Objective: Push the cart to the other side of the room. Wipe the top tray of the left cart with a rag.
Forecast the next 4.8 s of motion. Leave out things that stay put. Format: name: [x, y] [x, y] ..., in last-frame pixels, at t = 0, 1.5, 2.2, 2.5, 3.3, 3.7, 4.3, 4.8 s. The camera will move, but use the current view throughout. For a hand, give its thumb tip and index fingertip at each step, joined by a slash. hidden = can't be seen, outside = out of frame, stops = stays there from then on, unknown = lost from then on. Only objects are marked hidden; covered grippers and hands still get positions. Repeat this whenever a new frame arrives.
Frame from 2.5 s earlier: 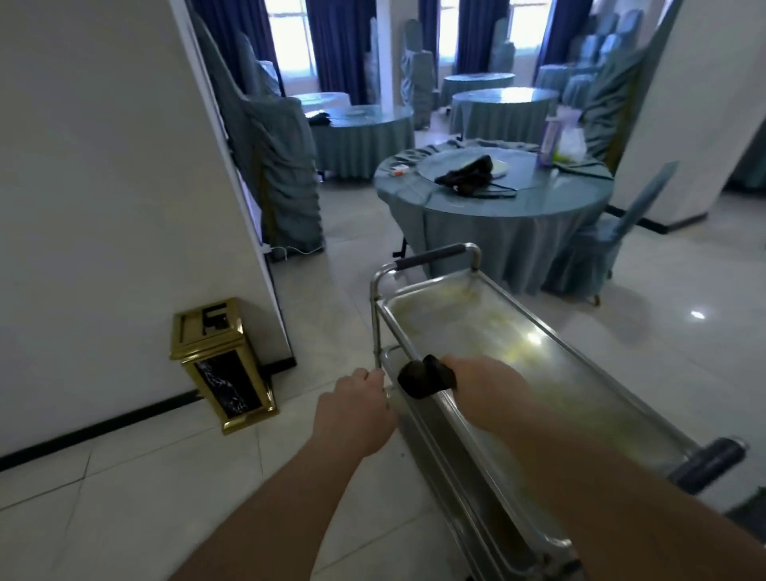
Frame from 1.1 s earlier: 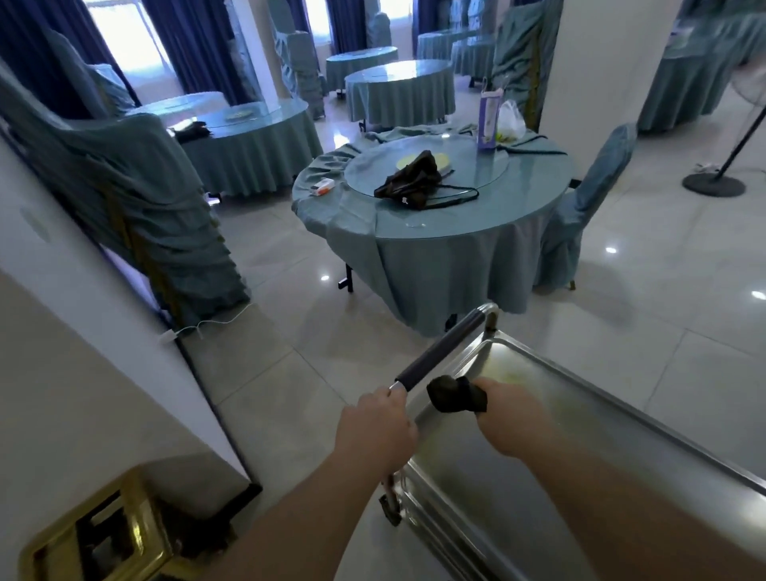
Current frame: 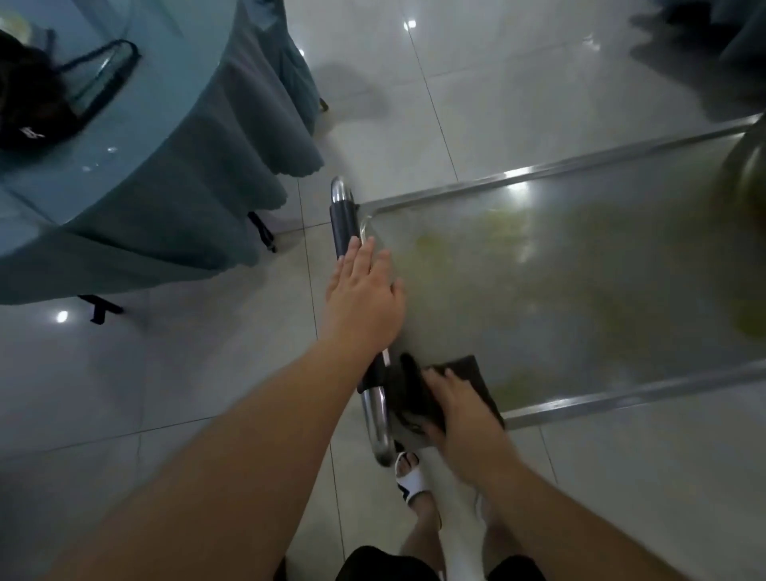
dark folded rag: [443, 393] [474, 389] [454, 214] [483, 278] [520, 234] [532, 237] [618, 306] [581, 195]
left hand: [394, 276]/[383, 246] [392, 272]/[364, 237] [400, 271]/[370, 234] [399, 269]/[372, 235] [402, 272]/[370, 244] stops
right hand: [422, 418]/[420, 373] [452, 407]/[453, 366] [431, 216]/[438, 190] [459, 289]/[460, 257] [497, 230]/[502, 206] [509, 239]/[510, 213] [591, 305]/[591, 273] [557, 194]/[561, 171]

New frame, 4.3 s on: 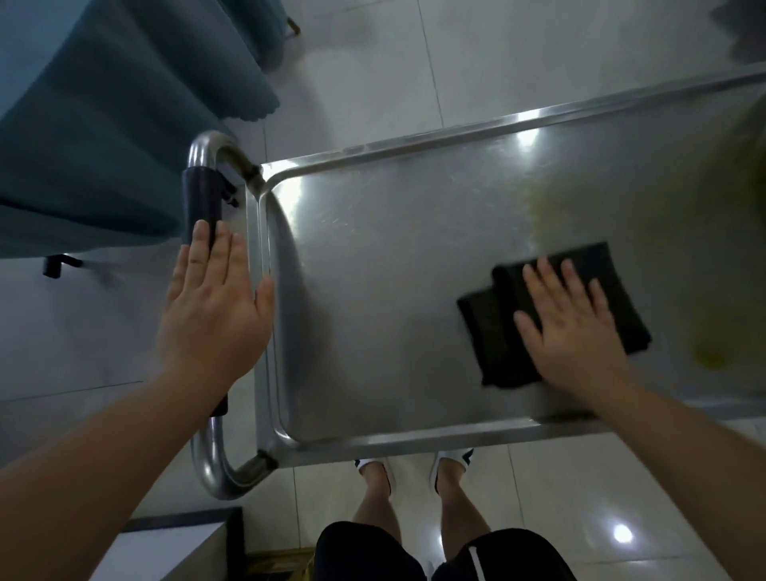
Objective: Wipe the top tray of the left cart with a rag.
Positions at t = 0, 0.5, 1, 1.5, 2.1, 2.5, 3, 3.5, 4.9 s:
dark folded rag: [554, 316] [537, 165] [613, 369] [343, 412] [526, 386] [314, 387] [366, 290] [380, 347] [517, 226]
left hand: [264, 273]/[227, 232] [265, 274]/[227, 230] [260, 272]/[227, 230] [259, 269]/[227, 228] [254, 265]/[226, 222] stops
right hand: [522, 314]/[531, 271] [503, 164]/[519, 130] [580, 364]/[598, 318] [313, 429]/[319, 377] [488, 384]/[524, 343] [271, 406]/[279, 357] [330, 295]/[341, 256] [352, 343]/[384, 305] [489, 221]/[520, 189]

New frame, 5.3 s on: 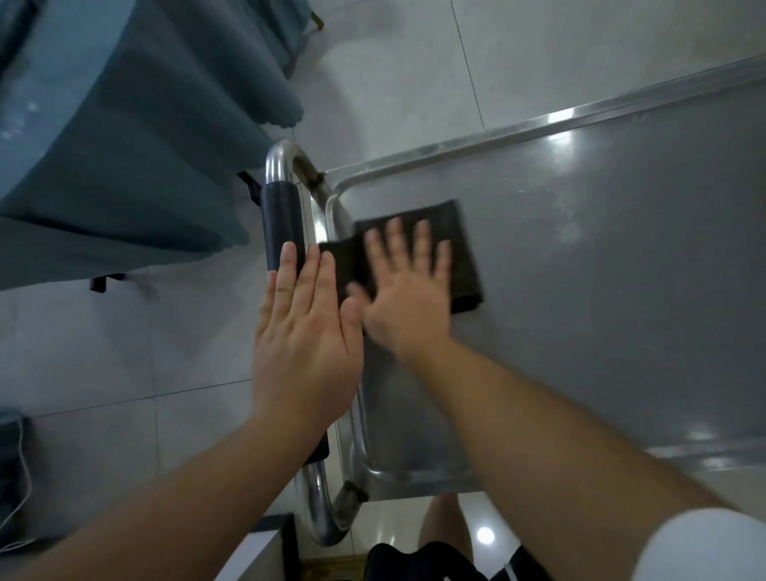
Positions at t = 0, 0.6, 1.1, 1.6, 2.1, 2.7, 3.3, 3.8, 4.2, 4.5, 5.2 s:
dark folded rag: [405, 261] [619, 171] [478, 203] [458, 160] [401, 287] [420, 417] [551, 405] [764, 375] outside outside outside
left hand: [345, 296]/[318, 250] [346, 295]/[321, 250] [348, 297]/[325, 255] [345, 297]/[321, 255] [344, 294]/[318, 246] [353, 297]/[321, 243] [382, 321]/[394, 264] [615, 332]/[587, 281] [667, 310]/[630, 265] [663, 306]/[625, 263] [663, 313]/[619, 266]
right hand: [357, 282]/[379, 235] [570, 159]/[619, 130] [453, 231]/[441, 181] [414, 161]/[443, 128] [352, 331]/[353, 277] [375, 418]/[391, 362] [503, 396]/[523, 340] [711, 362]/[728, 305] outside outside outside

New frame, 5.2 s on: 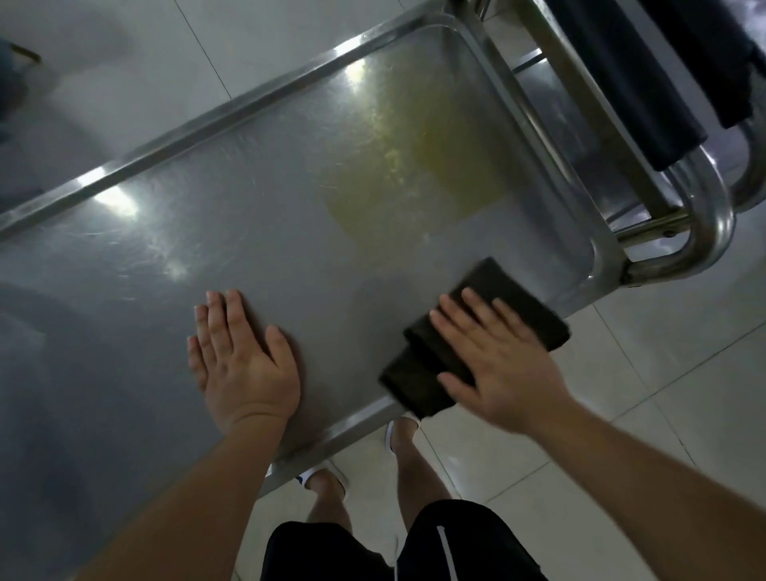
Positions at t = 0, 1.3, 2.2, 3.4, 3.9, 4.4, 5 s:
dark folded rag: [475, 338] [311, 253] [256, 203] [335, 84] [469, 91] [556, 272] [413, 140]
right hand: [443, 369]/[440, 311] [270, 271]/[278, 211] [235, 228]/[202, 187] [298, 84]/[299, 37] [437, 91]/[464, 41] [526, 274]/[561, 223] [372, 151]/[392, 96]

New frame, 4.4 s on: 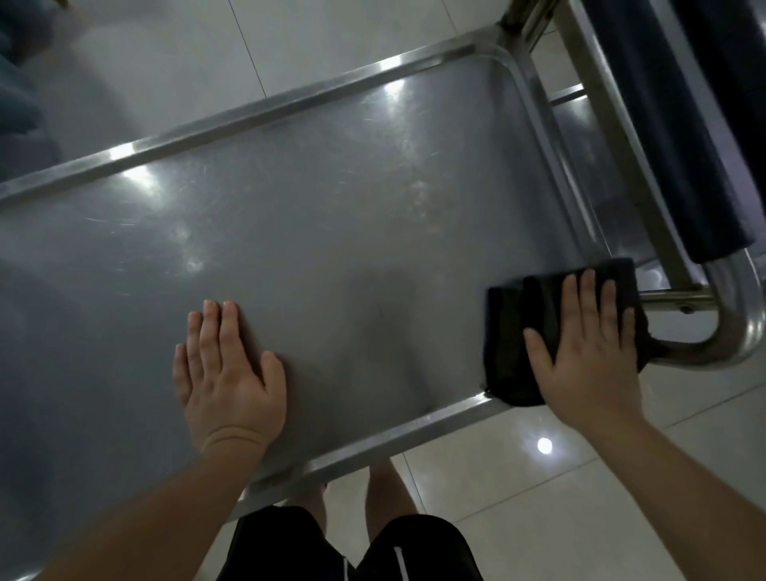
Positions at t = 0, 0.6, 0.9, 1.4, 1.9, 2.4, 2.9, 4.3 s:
dark folded rag: [567, 333] [443, 171] [398, 97] [467, 372] [319, 156] [336, 285] [345, 415] [250, 458]
left hand: [262, 354]/[219, 306] [263, 352]/[219, 306] [267, 353]/[221, 307] [266, 353]/[219, 306] [267, 352]/[222, 307] [248, 352]/[219, 305] [127, 351]/[98, 309] [129, 353]/[106, 310]
right hand: [537, 330]/[580, 283] [398, 176]/[428, 122] [355, 96]/[383, 41] [436, 391]/[444, 329] [271, 158]/[303, 105] [295, 295]/[319, 236] [305, 423]/[328, 360] [209, 526]/[232, 423]

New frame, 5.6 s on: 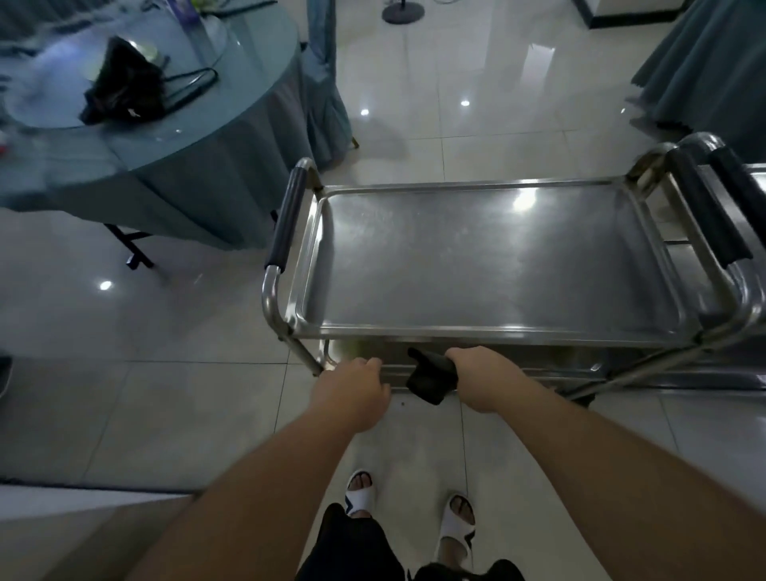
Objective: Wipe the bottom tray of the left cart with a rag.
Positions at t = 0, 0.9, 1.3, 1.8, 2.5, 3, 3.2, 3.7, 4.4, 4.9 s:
dark folded rag: [432, 375] [356, 388] [350, 366] [325, 338] [381, 322] [359, 323] [343, 307] [351, 340] [353, 360] [403, 365]
left hand: [385, 379]/[375, 365] [309, 404]/[305, 392] [317, 387]/[309, 380] [316, 347]/[316, 348] [312, 347]/[308, 357] [313, 349]/[308, 358] [313, 350]/[309, 359] [314, 348]/[310, 355] [312, 348]/[310, 356] [319, 360]/[303, 358]
right hand: [460, 384]/[450, 373] [377, 396]/[366, 383] [369, 370]/[356, 360] [331, 345]/[327, 335] [362, 321]/[369, 308] [345, 326]/[344, 312] [327, 309]/[329, 296] [338, 345]/[331, 334] [337, 371]/[333, 357] [389, 375]/[388, 357]

